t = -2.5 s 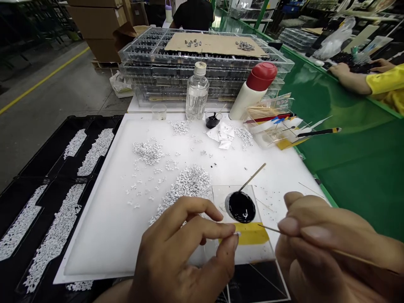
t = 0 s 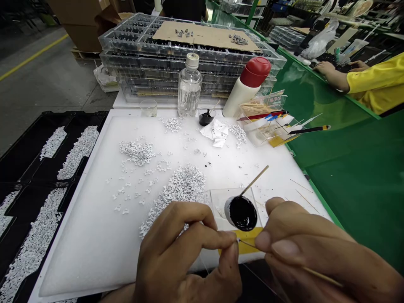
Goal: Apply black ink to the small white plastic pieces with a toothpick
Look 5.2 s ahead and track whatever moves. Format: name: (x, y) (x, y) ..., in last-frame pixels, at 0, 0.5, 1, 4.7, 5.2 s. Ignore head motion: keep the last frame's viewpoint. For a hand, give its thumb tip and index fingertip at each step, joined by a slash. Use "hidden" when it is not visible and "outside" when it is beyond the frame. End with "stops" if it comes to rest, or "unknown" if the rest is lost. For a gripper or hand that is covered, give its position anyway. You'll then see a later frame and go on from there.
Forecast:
left hand: (248, 222)/(236, 225) (209, 229)/(225, 244) (211, 231)/(225, 245) (211, 232)/(223, 241) (211, 228)/(222, 239)

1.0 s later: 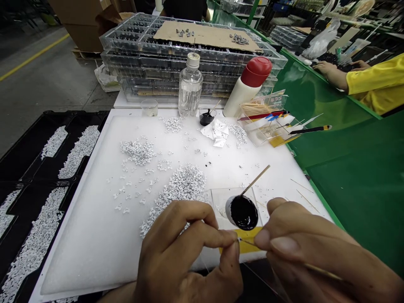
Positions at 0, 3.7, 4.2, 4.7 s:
thin wooden toothpick: (290, 260) hidden hidden (291, 230)
left hand: (211, 230)/(226, 244) (212, 231)/(224, 240) (212, 227)/(223, 238) (256, 220)/(241, 221)

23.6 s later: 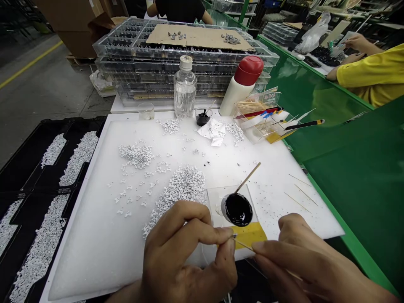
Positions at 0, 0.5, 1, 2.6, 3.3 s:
thin wooden toothpick: hidden hidden (300, 227) hidden (286, 231)

